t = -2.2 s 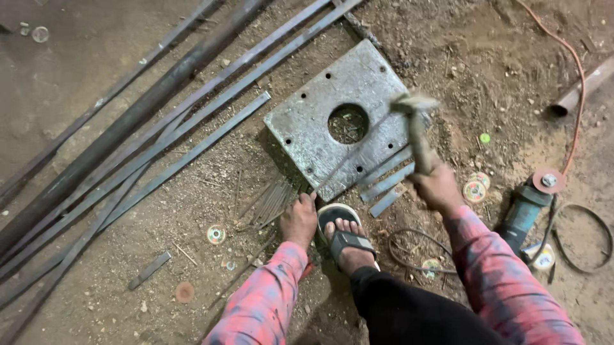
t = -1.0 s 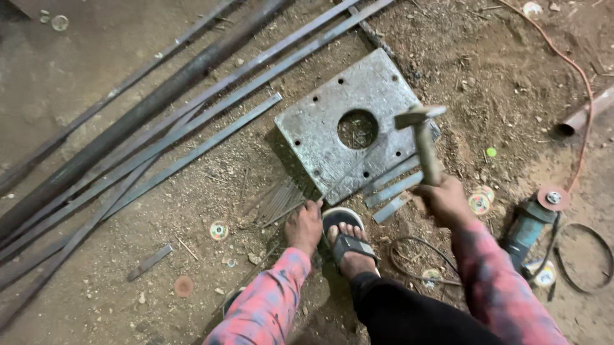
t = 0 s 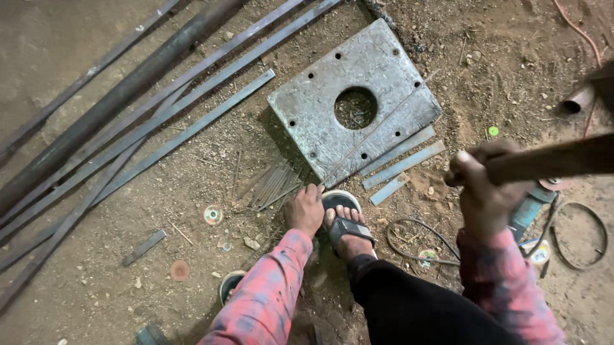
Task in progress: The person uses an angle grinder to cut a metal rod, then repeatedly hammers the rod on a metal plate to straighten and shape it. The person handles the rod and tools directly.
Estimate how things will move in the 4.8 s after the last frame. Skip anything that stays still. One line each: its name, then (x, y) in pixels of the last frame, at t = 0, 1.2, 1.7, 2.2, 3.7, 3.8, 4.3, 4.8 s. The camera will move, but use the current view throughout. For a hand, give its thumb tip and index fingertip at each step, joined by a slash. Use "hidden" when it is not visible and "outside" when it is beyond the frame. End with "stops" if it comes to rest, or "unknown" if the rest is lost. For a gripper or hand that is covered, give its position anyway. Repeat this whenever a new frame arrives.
wooden-handled hammer: (571, 156) (581, 120) (459, 104) (428, 121) (515, 169) (460, 172) (456, 177) (456, 153)
long thin metal rod: (341, 166) (323, 179) (323, 180) (317, 188) (394, 108) (394, 110) (394, 114) (385, 118)
left hand: (322, 188)/(314, 194) (299, 205)/(291, 205) (292, 214)/(290, 212) (292, 208)/(289, 215) (322, 189)/(316, 198) (321, 191)/(316, 200) (321, 194)/(320, 200) (311, 199)/(311, 206)
right hand: (465, 161)/(473, 161) (486, 148)/(492, 149) (431, 159)/(439, 165) (426, 167)/(433, 158) (427, 173)/(433, 176) (396, 180)/(402, 184) (393, 199)/(402, 202) (404, 193)/(412, 199)

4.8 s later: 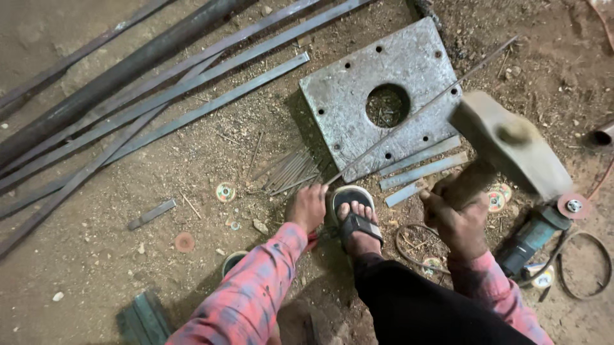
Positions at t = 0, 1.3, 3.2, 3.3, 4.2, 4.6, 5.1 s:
wooden-handled hammer: (489, 163) (431, 156) (435, 178) (411, 186) (411, 187) (433, 163) (445, 119)
long thin metal rod: (413, 115) hidden (397, 105) (398, 103) (407, 89) (415, 85) (406, 113)
left hand: (323, 188)/(321, 195) (350, 165)/(351, 159) (326, 184)/(324, 185) (325, 184)/(325, 179) (326, 179)/(319, 186) (315, 188)/(308, 193) (308, 220)/(301, 213)
right hand: (426, 196)/(433, 203) (413, 198)/(413, 199) (384, 210)/(390, 212) (373, 209)/(381, 200) (378, 206)/(382, 199) (399, 207)/(402, 206) (416, 171)/(419, 173)

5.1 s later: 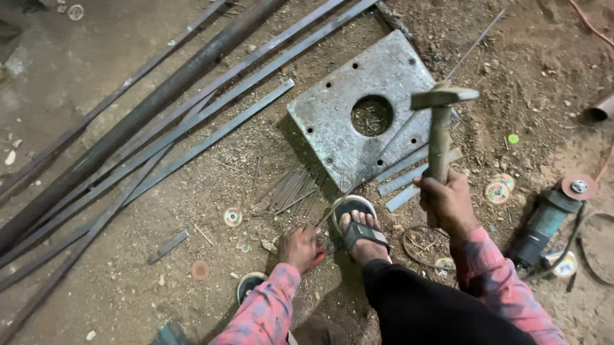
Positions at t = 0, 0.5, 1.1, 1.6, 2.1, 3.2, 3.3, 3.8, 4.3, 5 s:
wooden-handled hammer: (439, 129) (485, 150) (471, 165) (515, 127) (541, 98) (445, 148) (445, 146) (440, 150) stops
long thin metal rod: (403, 127) (417, 107) (406, 120) (380, 139) (350, 160) (346, 164) (367, 137) (397, 117) (409, 102) (378, 171)
left hand: (320, 244)/(313, 238) (327, 198)/(326, 205) (317, 211)/(318, 206) (288, 240)/(291, 237) (259, 255)/(261, 255) (256, 263)/(252, 260) (276, 241)/(274, 239) (326, 199)/(321, 205) (366, 162)/(358, 156) (365, 163)/(364, 168)
right hand: (419, 184)/(423, 185) (429, 193)/(431, 198) (424, 189)/(428, 192) (438, 163)/(440, 167) (462, 133)/(466, 140) (424, 181)/(427, 187) (422, 183)/(425, 188) (418, 186)/(422, 191) stops

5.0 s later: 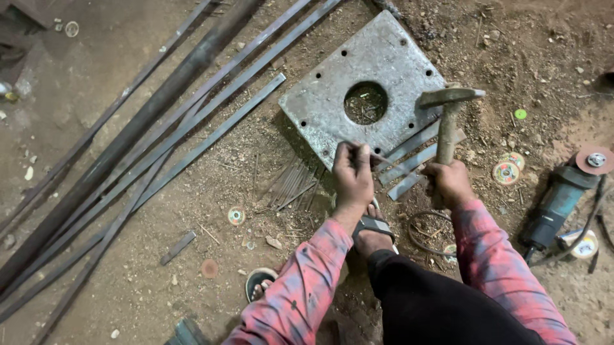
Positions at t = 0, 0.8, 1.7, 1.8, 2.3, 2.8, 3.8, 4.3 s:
wooden-handled hammer: (448, 127) (440, 132) (442, 149) (402, 154) (438, 160) (438, 141) (389, 153) (412, 164)
long thin metal rod: (379, 157) (303, 184) (303, 189) (300, 190) (302, 194) (301, 198) (294, 199) (301, 200)
left hand: (364, 150)/(364, 155) (293, 190)/(282, 189) (306, 193)/(296, 204) (306, 195)/(295, 204) (309, 199)/(297, 207) (305, 205)/(295, 214) (304, 204)/(294, 208) (308, 213)/(298, 205)
right hand: (426, 169)/(429, 174) (428, 173)/(429, 173) (418, 180)/(428, 181) (407, 188)/(416, 186) (409, 186)/(420, 189) (416, 180)/(428, 185) (406, 193)/(412, 195) (418, 198)/(424, 200)

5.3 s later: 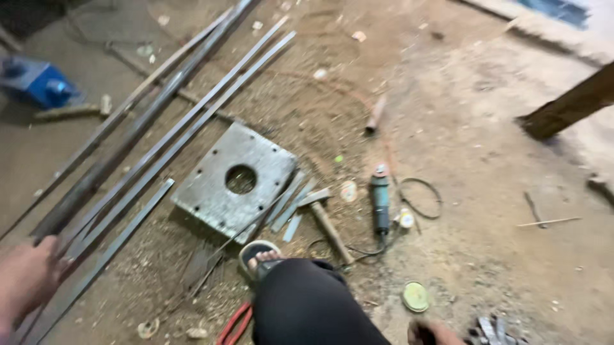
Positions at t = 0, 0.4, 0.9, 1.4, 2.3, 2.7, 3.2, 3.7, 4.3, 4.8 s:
left hand: (72, 258)/(57, 250) (130, 261)/(117, 242) (180, 235)/(164, 218) outside outside outside outside outside/(456, 342) outside outside
right hand: (387, 327)/(381, 309) outside/(414, 336) outside outside outside outside outside outside outside outside

